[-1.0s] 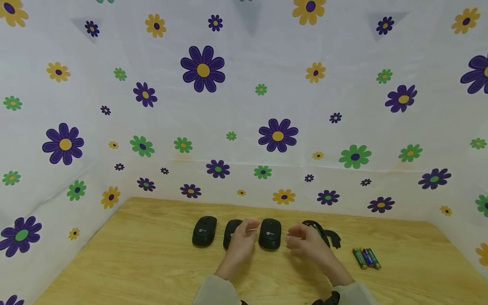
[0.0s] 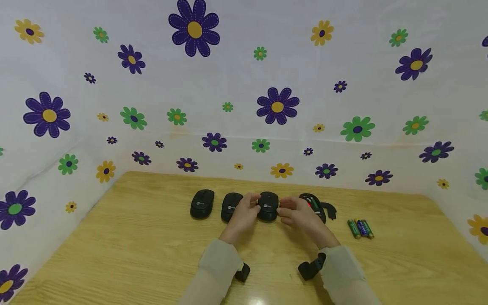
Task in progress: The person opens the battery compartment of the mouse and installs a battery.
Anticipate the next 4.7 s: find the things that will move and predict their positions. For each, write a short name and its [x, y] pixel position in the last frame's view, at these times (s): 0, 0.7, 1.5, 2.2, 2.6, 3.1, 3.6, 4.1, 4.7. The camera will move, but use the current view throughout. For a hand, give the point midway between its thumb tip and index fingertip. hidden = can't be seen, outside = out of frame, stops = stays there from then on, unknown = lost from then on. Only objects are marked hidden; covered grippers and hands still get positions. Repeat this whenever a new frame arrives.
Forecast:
black wireless mouse: [268, 206] [267, 206] [270, 208] [272, 204] [271, 208] [272, 215] [273, 229] [278, 243] [278, 254]
black T-shaped battery cover: hidden hidden hidden hidden [272, 199] [273, 204] [275, 215] [279, 226] [280, 236]
left hand: [261, 199] [261, 202] [264, 207] [271, 198] [269, 197] [269, 203] [270, 218] [273, 233] [274, 244]
right hand: [278, 204] [277, 205] [281, 210] [283, 203] [281, 204] [280, 209] [282, 219] [285, 228] [282, 239]

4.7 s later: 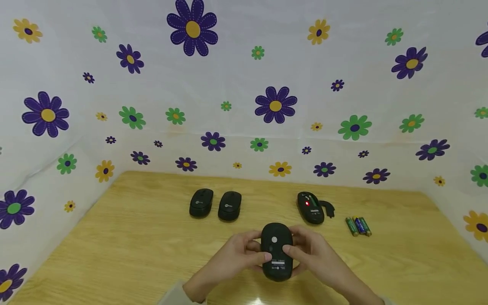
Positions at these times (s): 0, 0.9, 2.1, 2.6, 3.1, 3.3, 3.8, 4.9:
black wireless mouse: [277, 252] [276, 255] [279, 253] [281, 258] [273, 247] [272, 247] [270, 245] [267, 243]
black T-shaped battery cover: [278, 234] [277, 237] [281, 233] [295, 223] [305, 227] [304, 233] [298, 249] [280, 209]
left hand: [273, 242] [274, 243] [274, 241] [275, 244] [269, 237] [268, 236] [265, 234] [263, 231]
right hand: [280, 237] [280, 240] [282, 236] [300, 223] [310, 222] [307, 229] [298, 243] [284, 203]

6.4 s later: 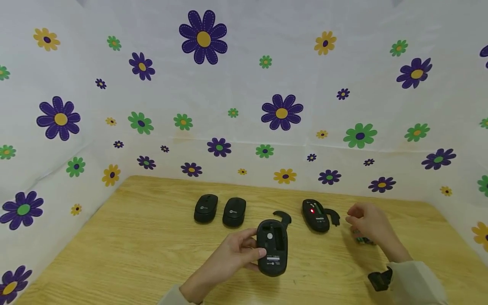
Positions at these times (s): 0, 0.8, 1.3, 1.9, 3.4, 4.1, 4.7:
black wireless mouse: [272, 247] [273, 249] [272, 248] [274, 250] [276, 253] stops
green AA battery: hidden [349, 235] [344, 236] [345, 232] [314, 229] [301, 236] [295, 240]
right hand: [345, 214] [352, 224] [339, 229] [339, 223] [312, 219] [300, 224] [296, 228]

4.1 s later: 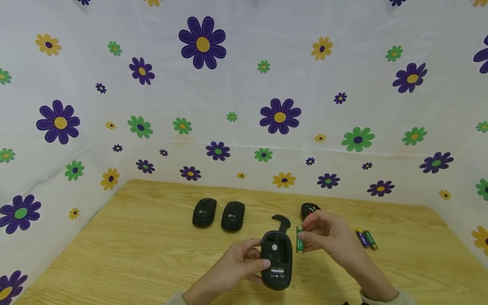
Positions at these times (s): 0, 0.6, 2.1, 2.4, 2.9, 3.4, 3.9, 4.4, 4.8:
green AA battery: [300, 239] [293, 243] [282, 250] [283, 251] stops
right hand: [299, 228] [294, 231] [281, 238] stops

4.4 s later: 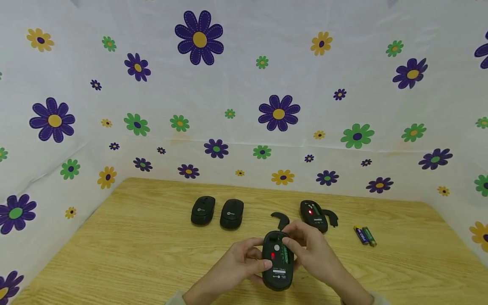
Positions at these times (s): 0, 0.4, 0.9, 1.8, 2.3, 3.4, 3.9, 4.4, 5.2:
black wireless mouse: [278, 260] [276, 260] [270, 244] [266, 219] [262, 218] stops
green AA battery: [285, 252] [284, 252] [277, 235] [271, 212] stops
left hand: [273, 247] [272, 246] [264, 233] [258, 217] [255, 216] [259, 215] [251, 211] [234, 208] [225, 208]
right hand: [281, 236] [280, 233] [278, 233] [275, 215] [272, 217] [271, 216] [277, 210] [263, 207] [238, 207]

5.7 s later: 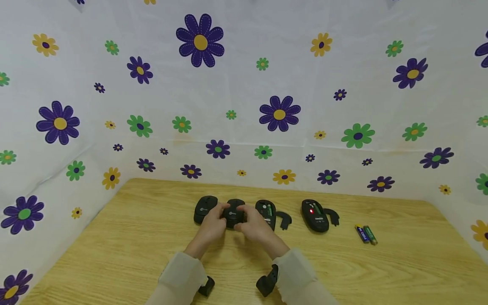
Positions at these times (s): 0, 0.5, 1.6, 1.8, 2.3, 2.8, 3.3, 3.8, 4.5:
black wireless mouse: [234, 213] [234, 211] [247, 221] [252, 225] [264, 236] [271, 245] [279, 255] stops
black T-shaped battery cover: hidden hidden [249, 211] [254, 213] [266, 221] [273, 228] [280, 238] [280, 238] [282, 234]
left hand: [229, 210] [225, 213] [244, 212] [247, 215] [259, 223] [267, 230] [276, 240] stops
right hand: [237, 215] [244, 213] [256, 210] [260, 211] [269, 215] [274, 228] [281, 238] [281, 239] [281, 235]

